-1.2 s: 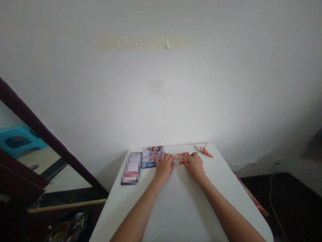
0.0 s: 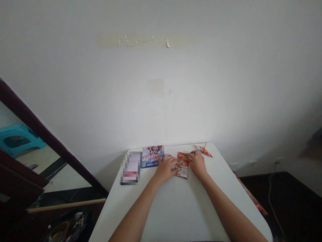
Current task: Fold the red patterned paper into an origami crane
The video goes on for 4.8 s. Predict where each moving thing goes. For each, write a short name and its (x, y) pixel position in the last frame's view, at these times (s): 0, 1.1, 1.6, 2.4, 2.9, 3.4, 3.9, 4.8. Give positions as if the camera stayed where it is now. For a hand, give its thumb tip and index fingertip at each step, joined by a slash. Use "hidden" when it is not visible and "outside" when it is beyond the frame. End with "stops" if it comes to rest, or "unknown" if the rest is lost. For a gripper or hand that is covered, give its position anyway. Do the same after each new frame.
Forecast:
right hand: (189, 159)/(185, 154) (188, 162)/(188, 162) (188, 159)/(187, 159) (187, 156)/(185, 154) (187, 156)/(185, 151) (187, 158)/(185, 156) (188, 165)/(185, 161) (191, 175)/(186, 161)

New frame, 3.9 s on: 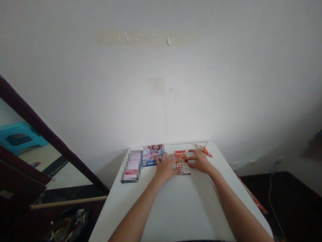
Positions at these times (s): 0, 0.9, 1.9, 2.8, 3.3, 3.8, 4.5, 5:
red patterned paper: (182, 162) (181, 162) (180, 161) (180, 165) (180, 166) stops
right hand: (189, 164)/(186, 160) (191, 174)/(186, 160) (187, 160)/(186, 161) (186, 159)/(185, 160) (186, 157)/(185, 157) (187, 156)/(186, 155) (187, 155)/(186, 155) (187, 160)/(185, 155)

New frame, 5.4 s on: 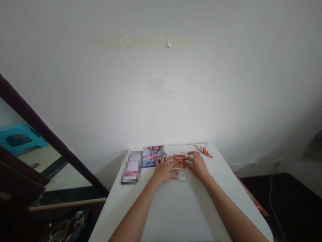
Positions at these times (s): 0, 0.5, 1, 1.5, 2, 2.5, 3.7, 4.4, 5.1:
left hand: (179, 172)/(180, 162) (178, 169)/(179, 159) (178, 168)/(178, 159) (177, 167)/(178, 158) (178, 167)/(178, 158) (173, 163)/(174, 158) (176, 167)/(176, 159) (175, 166)/(175, 160) (176, 169)/(175, 160)
right hand: (186, 162)/(183, 159) (186, 162)/(183, 157) (186, 168)/(182, 160) (185, 172)/(182, 162) (185, 179)/(182, 161) (186, 169)/(181, 165) (183, 168)/(181, 163) (183, 165)/(182, 163) (186, 166)/(184, 165)

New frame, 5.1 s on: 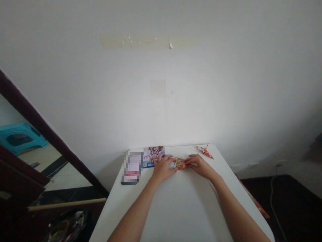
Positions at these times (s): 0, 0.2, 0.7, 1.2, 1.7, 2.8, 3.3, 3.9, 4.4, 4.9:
right hand: (187, 167)/(184, 166) (186, 169)/(184, 167) (187, 164)/(187, 165) (186, 162)/(187, 163) stops

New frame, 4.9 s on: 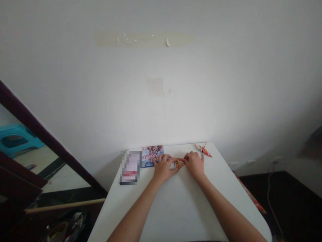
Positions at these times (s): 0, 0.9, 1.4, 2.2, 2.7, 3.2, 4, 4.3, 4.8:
right hand: (184, 159)/(185, 160) (190, 157)/(189, 156) (187, 161)/(186, 161) (192, 158)/(190, 158) (192, 155)/(191, 154) (189, 156)/(188, 156) (187, 160)/(186, 157) (185, 162)/(185, 158) (184, 165)/(184, 159)

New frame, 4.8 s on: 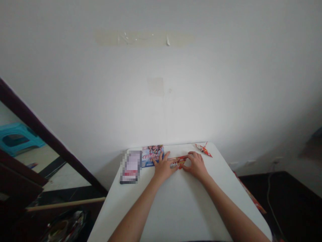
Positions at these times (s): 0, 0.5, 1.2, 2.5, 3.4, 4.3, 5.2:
right hand: (184, 165)/(185, 158) (182, 167)/(184, 158) (184, 165)/(182, 165) (185, 159)/(184, 159) (188, 155)/(186, 153) (189, 155)/(188, 155) (187, 160)/(186, 155)

